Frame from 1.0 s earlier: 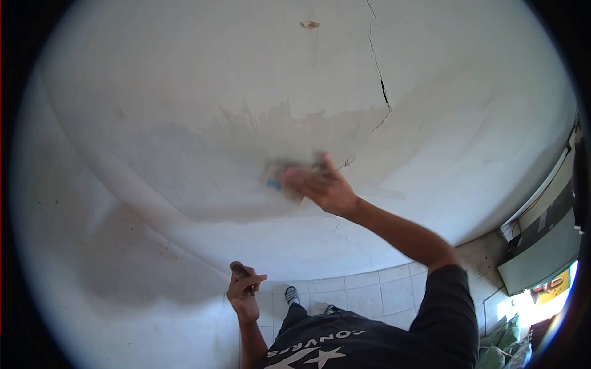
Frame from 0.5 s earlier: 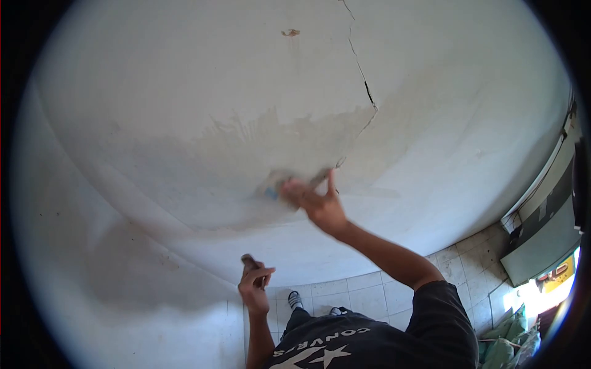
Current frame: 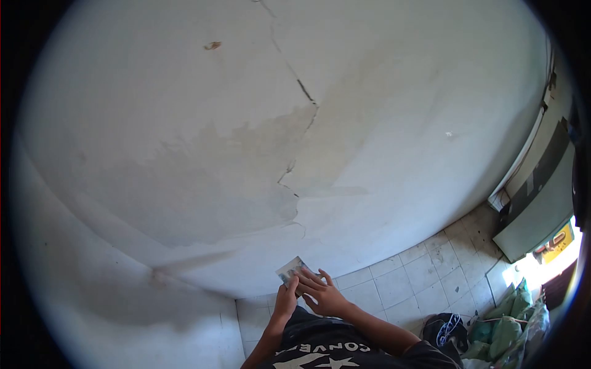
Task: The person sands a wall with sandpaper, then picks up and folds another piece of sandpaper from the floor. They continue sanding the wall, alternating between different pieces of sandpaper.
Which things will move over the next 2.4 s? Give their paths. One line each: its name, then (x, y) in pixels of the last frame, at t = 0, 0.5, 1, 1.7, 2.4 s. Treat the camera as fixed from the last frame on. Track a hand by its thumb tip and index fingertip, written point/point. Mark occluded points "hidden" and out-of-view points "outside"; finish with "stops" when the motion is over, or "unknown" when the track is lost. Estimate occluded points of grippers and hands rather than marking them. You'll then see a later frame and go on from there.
sandpaper sheet with blue mark: (293, 271) (350, 289) (325, 254) (359, 237) (377, 195)
folded brown sandpaper: (273, 285) (322, 283) (361, 279) (380, 233) (423, 214)
left hand: (292, 277)/(302, 279) (348, 285)/(351, 296) (323, 256)/(329, 256) (363, 236)/(353, 234) (385, 188)/(373, 191)
right hand: (308, 295)/(295, 283) (356, 282)/(343, 277) (376, 257)/(369, 263) (370, 230)/(371, 231) (417, 200)/(414, 209)

